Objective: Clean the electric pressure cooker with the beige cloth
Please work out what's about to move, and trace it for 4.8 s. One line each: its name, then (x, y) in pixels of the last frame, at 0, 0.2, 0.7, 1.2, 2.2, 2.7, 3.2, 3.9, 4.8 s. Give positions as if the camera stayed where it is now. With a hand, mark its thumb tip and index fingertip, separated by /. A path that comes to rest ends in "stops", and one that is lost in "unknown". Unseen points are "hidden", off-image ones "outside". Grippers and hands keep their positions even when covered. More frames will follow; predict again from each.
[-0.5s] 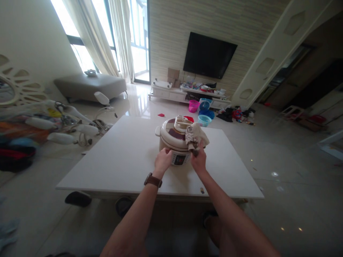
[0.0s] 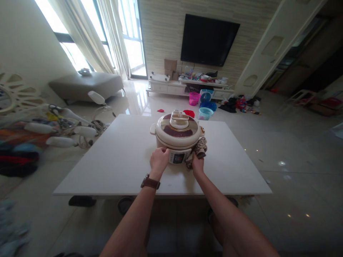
beige patterned cloth: (198, 151) (191, 159) (190, 160) (184, 163) (183, 164) (183, 167) (189, 165) (197, 155) (196, 155)
right hand: (194, 151)/(194, 152) (188, 158)/(188, 159) (185, 160)/(185, 160) (178, 164)/(179, 165) (177, 165)/(178, 165) (178, 167)/(181, 165) (189, 161)/(189, 159) (194, 154)/(194, 152) (193, 154)/(194, 153)

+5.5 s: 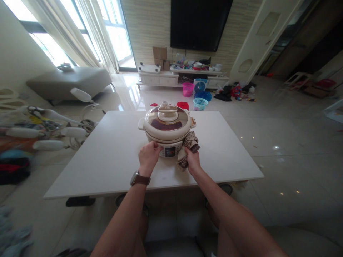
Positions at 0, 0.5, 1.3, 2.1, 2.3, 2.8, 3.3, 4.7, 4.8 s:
beige patterned cloth: (189, 148) (192, 139) (193, 125) (186, 149) stops
right hand: (185, 147)/(186, 145) (187, 143)/(187, 141) (187, 136)/(187, 138) (182, 150)/(184, 148) stops

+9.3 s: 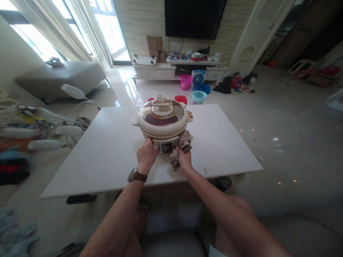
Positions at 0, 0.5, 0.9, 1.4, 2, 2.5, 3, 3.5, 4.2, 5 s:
beige patterned cloth: (182, 146) (182, 146) (182, 146) (187, 127) (180, 119) (184, 123) (176, 128) (177, 128) (184, 116) (183, 117)

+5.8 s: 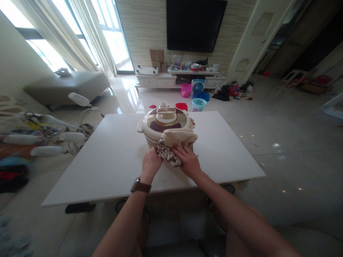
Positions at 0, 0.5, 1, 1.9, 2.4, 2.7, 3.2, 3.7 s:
beige patterned cloth: (176, 145) (190, 142) (181, 157) (187, 148) stops
right hand: (181, 160)/(170, 149) (185, 148)/(185, 147) (180, 151)/(178, 151) (185, 147)/(186, 144) stops

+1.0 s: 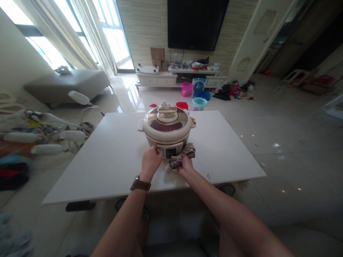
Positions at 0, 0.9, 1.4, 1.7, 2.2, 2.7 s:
beige patterned cloth: (182, 156) (188, 147) stops
right hand: (180, 150)/(179, 151) (186, 146)/(187, 143) stops

